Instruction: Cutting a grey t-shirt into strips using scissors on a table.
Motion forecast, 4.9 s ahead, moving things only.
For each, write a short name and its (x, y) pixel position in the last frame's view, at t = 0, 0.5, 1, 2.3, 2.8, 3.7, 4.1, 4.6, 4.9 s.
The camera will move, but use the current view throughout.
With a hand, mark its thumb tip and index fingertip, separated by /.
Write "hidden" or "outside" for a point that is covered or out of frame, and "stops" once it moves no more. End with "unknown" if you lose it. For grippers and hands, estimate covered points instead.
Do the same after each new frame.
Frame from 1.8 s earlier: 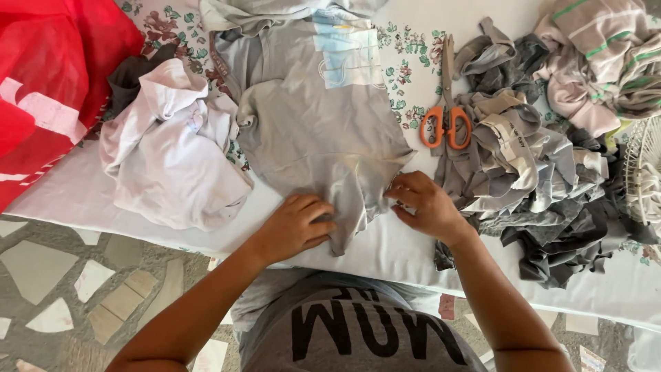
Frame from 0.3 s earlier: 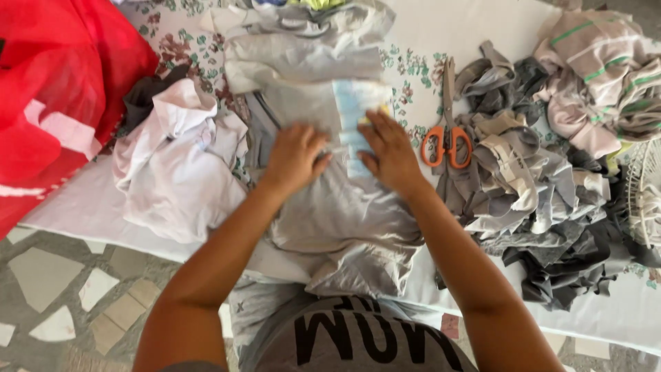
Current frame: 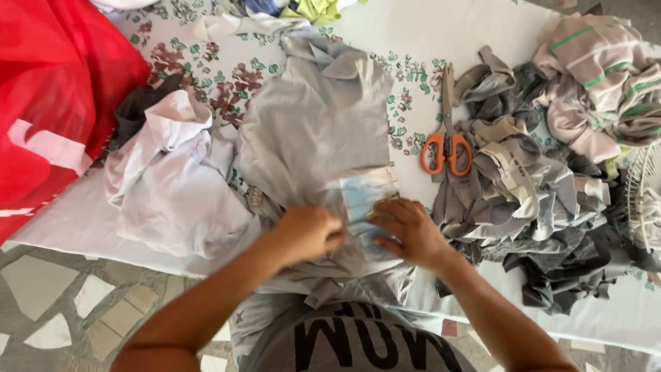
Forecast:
grey t-shirt with blue print: (322, 176) (331, 181) (329, 177) (331, 155) (325, 159) (325, 139) (322, 130) stops
orange-handled scissors: (447, 130) (447, 130) (447, 130) (447, 130) (447, 130) (447, 130) (436, 146) (435, 144) (440, 141)
left hand: (336, 241)/(324, 235) (310, 88)/(284, 100) (299, 95)/(279, 86) outside (337, 154)/(330, 118) (345, 152)/(339, 120) (352, 167)/(347, 135) (350, 250)/(354, 237) (340, 253)/(341, 247)
right hand: (371, 243)/(371, 220) (369, 82)/(382, 71) (391, 88)/(397, 84) (416, 9)/outside (358, 168)/(361, 139) (351, 178)/(355, 147) (433, 157)/(436, 149) (429, 165)/(449, 155) (433, 168)/(447, 152)

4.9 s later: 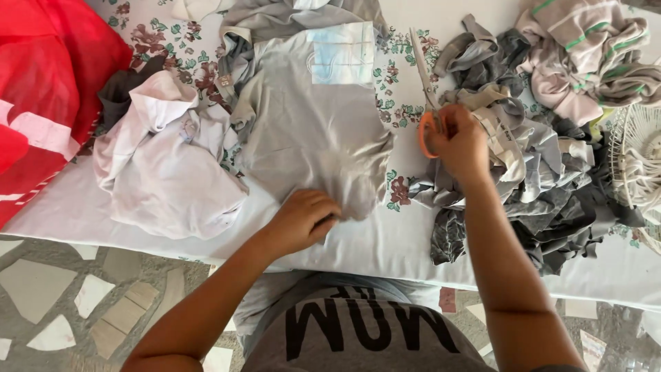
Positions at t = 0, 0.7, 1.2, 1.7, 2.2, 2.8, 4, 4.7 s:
grey t-shirt with blue print: (312, 103) (310, 112) (308, 117) (322, 122) (318, 113) (319, 95) stops
orange-handled scissors: (431, 105) (421, 109) (421, 109) (421, 109) (421, 109) (424, 114) (400, 144) (426, 237)
left hand: (336, 222)/(336, 217) (358, 138)/(357, 103) (359, 161)/(361, 130) (351, 24)/(348, 21) (371, 104)/(358, 62) (374, 222)/(375, 193) (375, 198)/(373, 197) (385, 180)/(388, 173)
right hand: (426, 136)/(439, 120) (392, 164)/(402, 164) (392, 195)/(401, 194) (392, 199)/(400, 198) (417, 171)/(411, 169) (440, 132)/(444, 100) (393, 161)/(402, 140) (431, 253)/(418, 238)

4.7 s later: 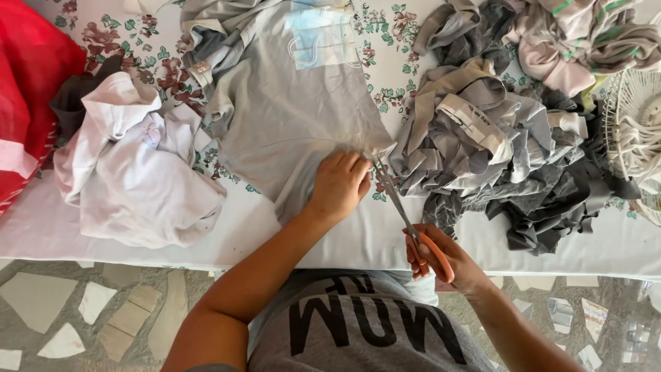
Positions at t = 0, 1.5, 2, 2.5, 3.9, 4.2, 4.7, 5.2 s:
orange-handled scissors: (411, 229) (393, 207) (393, 206) (391, 202) (385, 184) (385, 184) (394, 181) (382, 172)
left hand: (367, 173)/(368, 166) (372, 173)/(373, 169) (367, 151)/(384, 147) (365, 159)/(384, 147) (367, 155)/(384, 149) (364, 154)/(387, 131) (367, 208)/(381, 172) (374, 212)/(382, 178)
right hand: (419, 245)/(405, 229) (395, 219)/(388, 208) (393, 219)/(390, 208) (388, 213)/(388, 206) (381, 190)/(381, 187) (379, 191)/(377, 189) (392, 191)/(399, 181) (377, 183)/(387, 175)

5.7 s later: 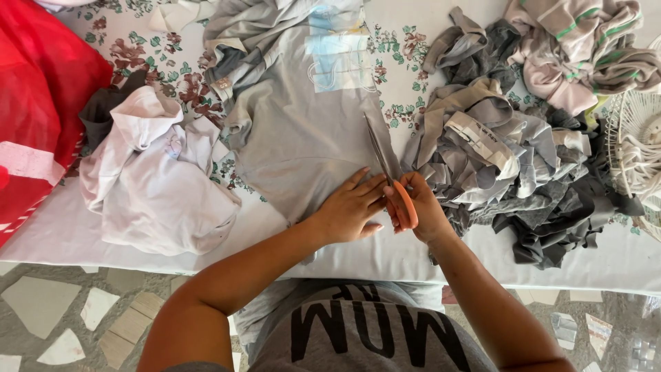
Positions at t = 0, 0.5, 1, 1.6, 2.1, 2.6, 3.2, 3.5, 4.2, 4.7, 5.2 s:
grey t-shirt with blue print: (302, 114) (302, 114) (304, 118) (300, 126) (305, 130) (308, 135) (307, 138) (309, 136) (308, 138) (311, 138) (312, 144)
orange-handled scissors: (390, 181) (389, 171) (386, 163) (394, 160) (384, 166) (384, 166) (383, 151) (381, 148) (384, 139) (389, 150) (391, 171)
left hand: (379, 226)/(388, 197) (379, 230)/(387, 201) (381, 236)/(387, 206) (379, 231)/(391, 200) (379, 222)/(383, 186) (383, 243)/(383, 205) (382, 248)/(391, 202) (381, 247)/(395, 201) (378, 222)/(388, 182) (380, 217)/(386, 178) (385, 245)/(389, 202)
right hand: (389, 186)/(398, 186) (386, 177)/(393, 174) (385, 166)/(393, 165) (396, 158)/(396, 161) (385, 173)/(390, 169) (384, 169)/(392, 168) (380, 153)/(388, 154) (379, 150)/(390, 151) (384, 138)/(388, 140) (389, 153)/(395, 152) (392, 176)/(397, 174)

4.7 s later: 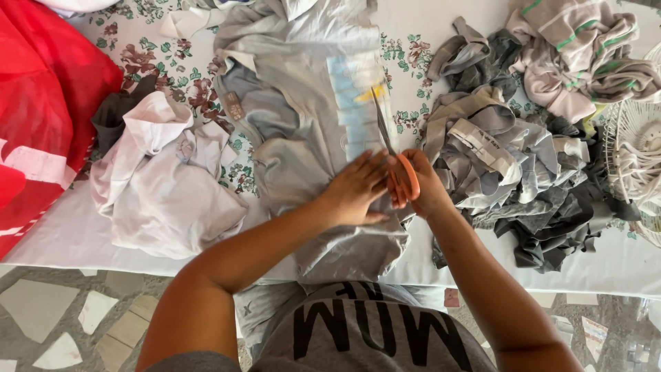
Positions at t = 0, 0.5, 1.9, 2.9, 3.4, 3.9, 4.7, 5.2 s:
orange-handled scissors: (391, 155) (393, 176) (385, 153) (384, 140) (385, 135) (383, 129) (386, 120) (384, 121)
left hand: (383, 220)/(389, 182) (388, 248)/(391, 206) (379, 209)/(380, 172) (378, 212)/(381, 173) (378, 214)/(383, 176) (378, 223)/(389, 180) (367, 215)/(377, 178) (375, 189)/(383, 155)
right hand: (392, 157)/(397, 157) (394, 180)/(400, 178) (386, 154)/(391, 159) (386, 140)/(388, 145) (386, 135)/(391, 139) (382, 128)/(391, 132) (386, 120)/(393, 123) (383, 121)/(391, 123)

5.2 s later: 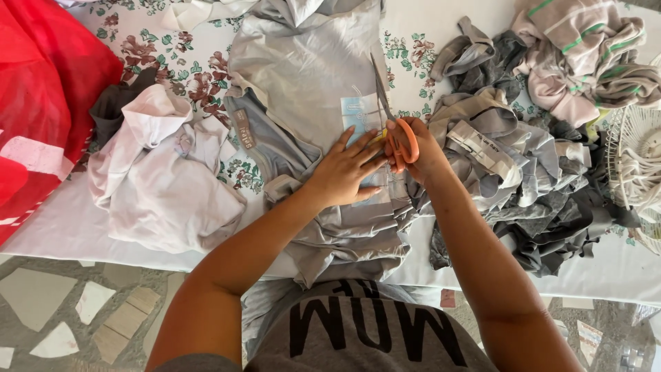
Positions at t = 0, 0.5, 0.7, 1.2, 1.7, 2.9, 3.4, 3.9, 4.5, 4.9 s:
grey t-shirt with blue print: (317, 145) (317, 145) (317, 145) (317, 146) (317, 144) (332, 150) (335, 143) (337, 147) (332, 147) (329, 150)
orange-handled scissors: (391, 120) (391, 120) (391, 119) (392, 119) (394, 126) (402, 175) (402, 170) (403, 170) (408, 170) (399, 169)
left hand: (379, 188)/(389, 154) (379, 187)/(389, 153) (379, 187)/(389, 153) (379, 187)/(389, 154) (386, 179)/(391, 136) (341, 19)/(306, 17) (341, 13)/outside (362, 7)/(361, 10) (389, 202)/(404, 168) (391, 204)/(398, 167)
right hand: (391, 119)/(397, 122) (390, 120)/(396, 122) (389, 119)/(396, 123) (391, 119)/(396, 122) (399, 127)/(400, 124) (401, 181)/(399, 173) (402, 175)/(397, 170) (402, 173)/(397, 170) (409, 173)/(412, 173) (397, 172)/(401, 173)

